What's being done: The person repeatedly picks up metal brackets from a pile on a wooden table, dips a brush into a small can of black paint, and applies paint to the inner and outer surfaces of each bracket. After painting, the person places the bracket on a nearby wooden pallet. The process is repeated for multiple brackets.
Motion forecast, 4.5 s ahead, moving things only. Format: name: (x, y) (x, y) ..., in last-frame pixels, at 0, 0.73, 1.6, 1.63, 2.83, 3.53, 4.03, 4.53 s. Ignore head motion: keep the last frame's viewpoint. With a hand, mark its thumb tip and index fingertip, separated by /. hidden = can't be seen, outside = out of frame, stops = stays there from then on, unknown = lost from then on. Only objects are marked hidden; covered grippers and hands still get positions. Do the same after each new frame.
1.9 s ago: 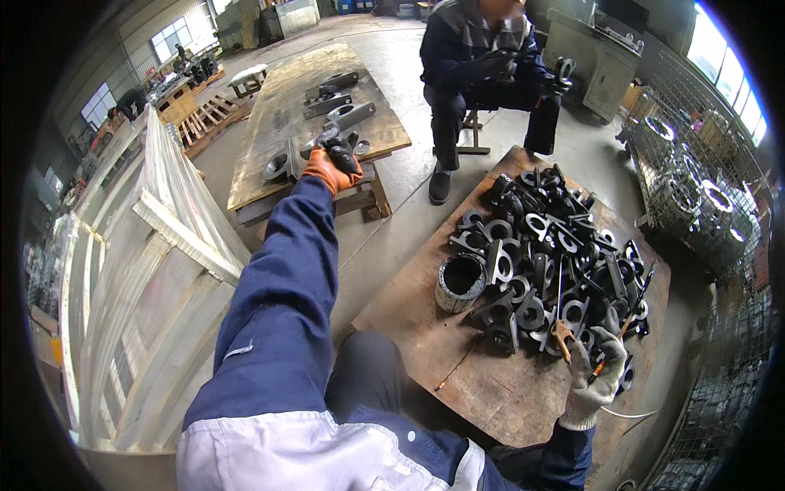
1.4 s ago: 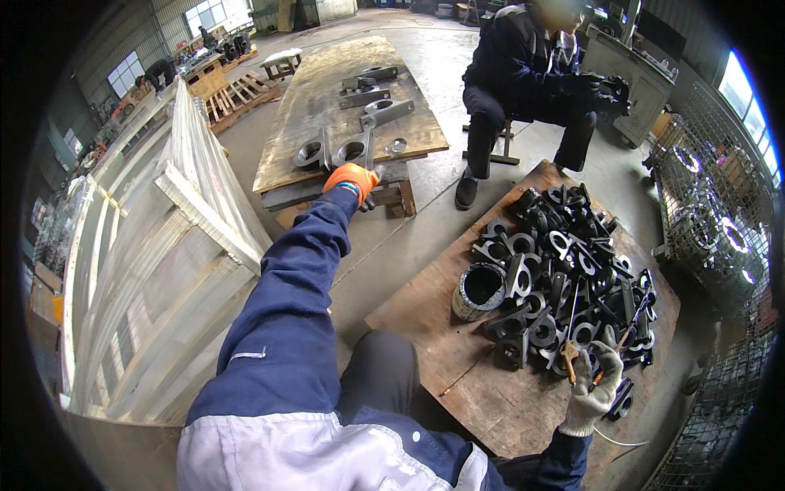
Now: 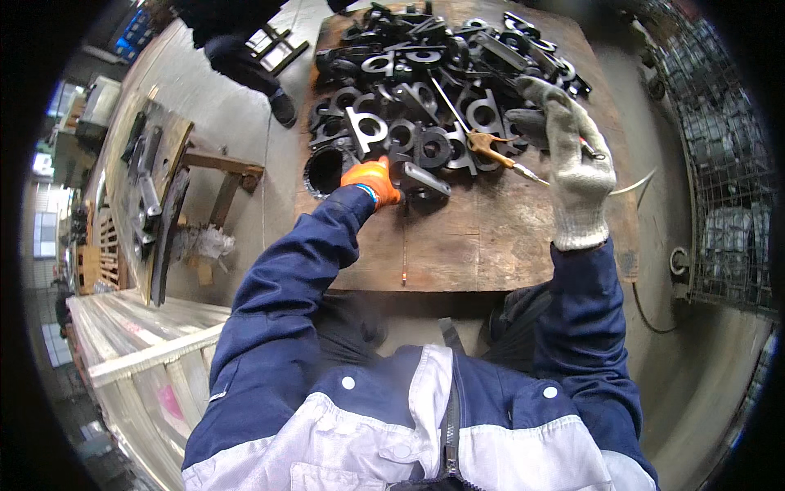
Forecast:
thin paint brush: (549, 113) (602, 116) (433, 122) (434, 119) (447, 123) (445, 148) (513, 140) (381, 208)
black metal ring bracket: (423, 184) (413, 160) (307, 166) (308, 167) (305, 163) (297, 175) (279, 144) (287, 139)
left hand: (396, 194)/(382, 165) (379, 185)/(378, 184) (314, 225)/(325, 221) (315, 226)/(326, 223) (316, 234)/(336, 230) (317, 249)/(337, 241) (298, 192)/(286, 172) (283, 196)/(252, 175)
right hand: (554, 109)/(540, 90) (615, 112)/(621, 107) (497, 132)/(494, 92) (497, 132)/(492, 92) (534, 123)/(507, 92) (539, 129)/(515, 98) (650, 147)/(604, 120) (441, 247)/(446, 236)

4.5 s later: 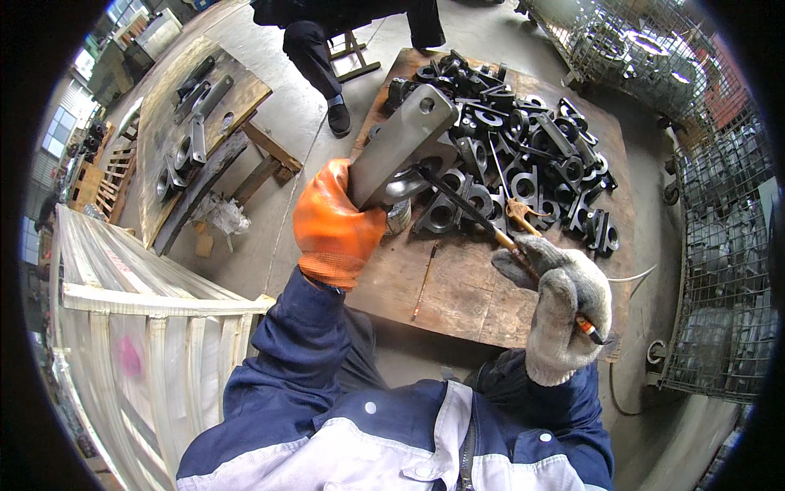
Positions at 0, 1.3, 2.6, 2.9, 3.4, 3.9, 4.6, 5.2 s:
thin paint brush: (503, 239) (495, 246) (490, 234) (472, 253) (581, 197) (533, 204) (516, 203) (489, 240)
black metal ring bracket: (402, 150) (435, 156) (410, 178) (420, 185) (425, 181) (562, 183) (501, 175) (435, 199)
left hand: (369, 199)/(350, 166) (382, 203)/(366, 170) (374, 211)/(367, 183) (391, 210)/(386, 195) (397, 218)/(409, 227) (395, 217)/(408, 219) (410, 219)/(436, 223) (394, 237)/(389, 215)
right hand: (539, 280)/(549, 272) (512, 290)/(516, 271) (498, 273)/(506, 262) (489, 284)/(496, 271) (648, 240)/(633, 210) (606, 216)/(586, 194) (576, 207)/(563, 190) (507, 253)/(510, 233)

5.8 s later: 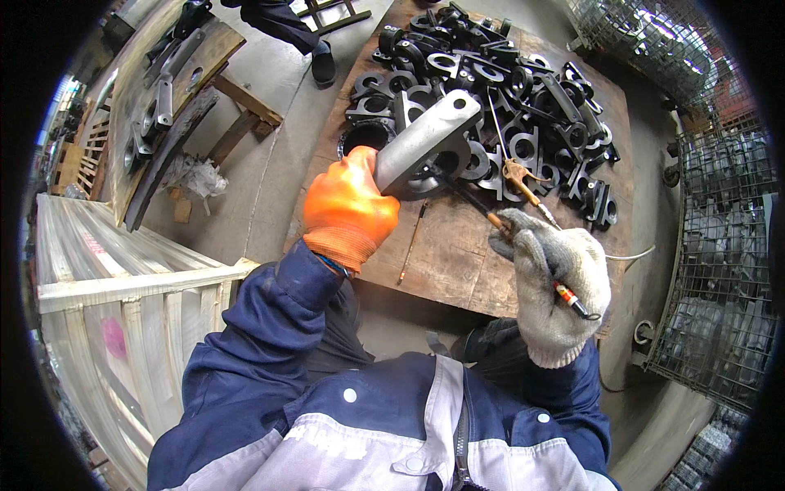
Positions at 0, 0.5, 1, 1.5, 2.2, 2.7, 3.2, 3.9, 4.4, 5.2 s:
thin paint brush: (503, 226) (568, 184) (560, 166) (595, 162) (637, 212) (639, 223) (637, 221) (477, 159) (398, 135) (395, 136)
black metal ring bracket: (426, 147) (375, 113) (137, 97) (128, 134) (129, 127) stops
black metal ring bracket: (475, 161) (475, 161) (475, 161) (475, 161) (475, 161) (485, 158) (490, 153) (300, 49) (279, 42) (270, 47)
left hand: (376, 195)/(369, 168) (359, 157)/(361, 152) (140, 124)/(141, 127) (125, 119)/(124, 133) (445, 187)/(424, 178) (472, 176)/(471, 180) (479, 160)/(478, 166) (347, 108)/(357, 99) (301, 94)/(294, 84) (290, 99)/(281, 88)
right hand: (518, 246)/(527, 225) (639, 226)/(625, 200) (617, 183)/(600, 171) (629, 189)/(634, 174) (674, 234)/(661, 217) (669, 248)/(665, 233) (670, 245)/(660, 228) (507, 152)/(497, 149) (386, 133)/(396, 133) (385, 130)/(399, 132)

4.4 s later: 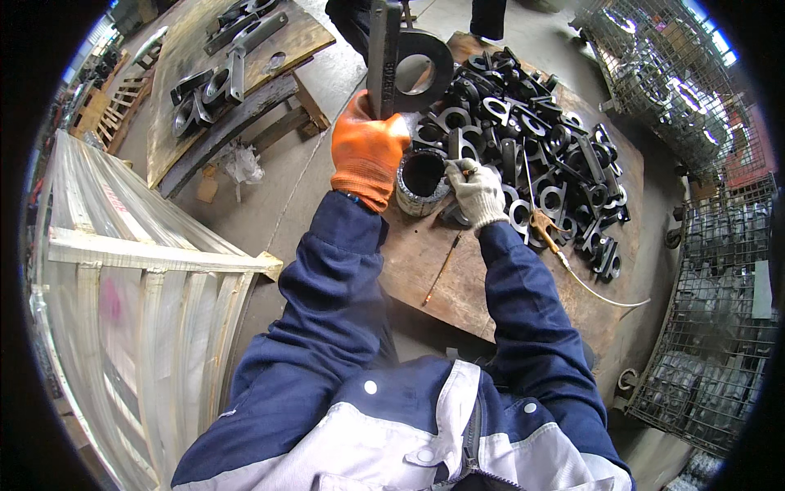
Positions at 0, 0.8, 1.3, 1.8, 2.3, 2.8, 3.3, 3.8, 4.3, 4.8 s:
thin paint brush: (456, 171) (458, 173) (571, 202) (578, 191) (590, 205) (456, 179) (516, 175) (574, 188) (553, 184) (533, 196)
black metal ring bracket: (405, 64) (399, 66) (405, 77) (461, 92) (468, 93) (435, 78) (428, 73) (459, 87) (451, 84) (443, 82)
left hand: (402, 117)/(396, 105) (393, 118)/(384, 105) (390, 131)/(386, 111) (430, 140)/(417, 122) (435, 141)/(423, 125) (409, 125)/(393, 113) (404, 122)/(392, 108) (427, 135)/(415, 115) (422, 136)/(407, 113) (414, 132)/(398, 104)
right hand: (448, 167)/(454, 168) (452, 166)/(461, 169) (606, 211)/(594, 199) (631, 238)/(616, 210) (638, 247)/(631, 222) (449, 178)/(454, 178) (574, 189)/(559, 179) (621, 228)/(612, 206) (604, 227)/(592, 204) (590, 232)/(578, 210)

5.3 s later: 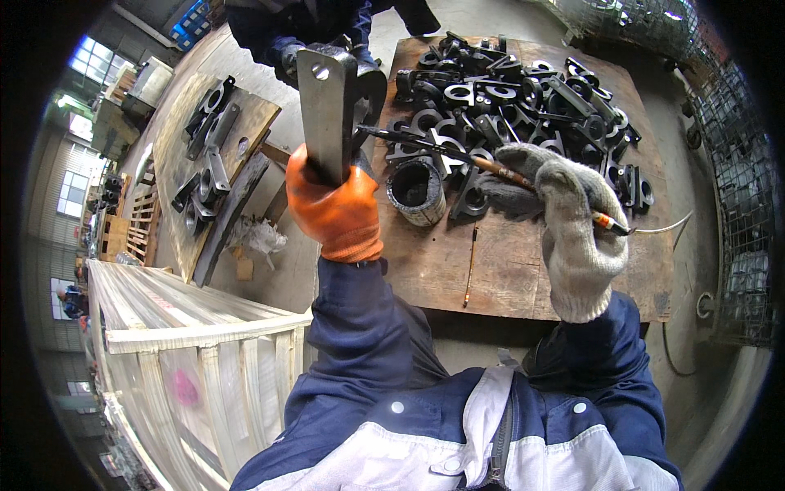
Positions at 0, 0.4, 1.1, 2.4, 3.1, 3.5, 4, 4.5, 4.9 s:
thin paint brush: (488, 166) (494, 166) (579, 120) (550, 152) (545, 152) (642, 147) (513, 183) (520, 188) (537, 168)
black metal ring bracket: (337, 110) (344, 109) (338, 114) (383, 132) (384, 138) (383, 121) (398, 104) (388, 112) (386, 113)
left hand: (348, 155)/(320, 142) (355, 156)/(324, 138) (364, 159)/(372, 163) (384, 190)/(399, 215) (367, 179)/(408, 227) (409, 181)/(420, 168) (395, 164)/(374, 144) (389, 166)/(355, 142) (382, 168)/(354, 144)
right hand: (551, 189)/(545, 159) (555, 184)/(549, 152) (666, 159)/(648, 123) (607, 186)/(599, 126) (621, 157)/(592, 121) (730, 190)/(704, 148) (554, 218)/(566, 205) (564, 211)/(568, 201) (595, 216)/(595, 192)

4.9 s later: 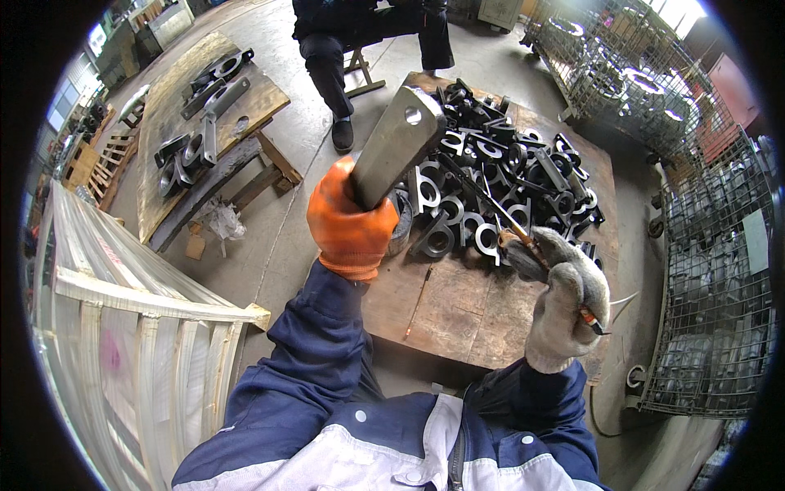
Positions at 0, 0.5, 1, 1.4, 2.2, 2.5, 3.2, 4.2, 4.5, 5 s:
thin paint brush: (520, 233) (563, 197) (499, 200) (504, 225) (563, 220) (570, 218) (559, 207) (614, 237) (616, 237) (609, 230)
black metal ring bracket: (399, 145) (386, 166) (475, 281) (470, 303) (441, 234) (332, 164) (188, 126) hidden hidden hidden
left hand: (377, 194)/(361, 164) (384, 224)/(412, 222) (441, 314)/(462, 361) (462, 362)/(459, 368) (409, 269)/(401, 280) (334, 195)/(352, 192) (185, 136)/(181, 134) (390, 286)/(385, 285) (349, 257)/(355, 260) (389, 260)/(385, 263)
right hand: (558, 281)/(562, 263) (624, 242)/(606, 211) (522, 213)/(507, 204) (516, 236)/(519, 220) (571, 236)/(580, 215) (581, 222)/(573, 214) (575, 222)/(566, 216) (637, 249)/(629, 242) (641, 251)/(633, 242) (628, 239)/(622, 231)

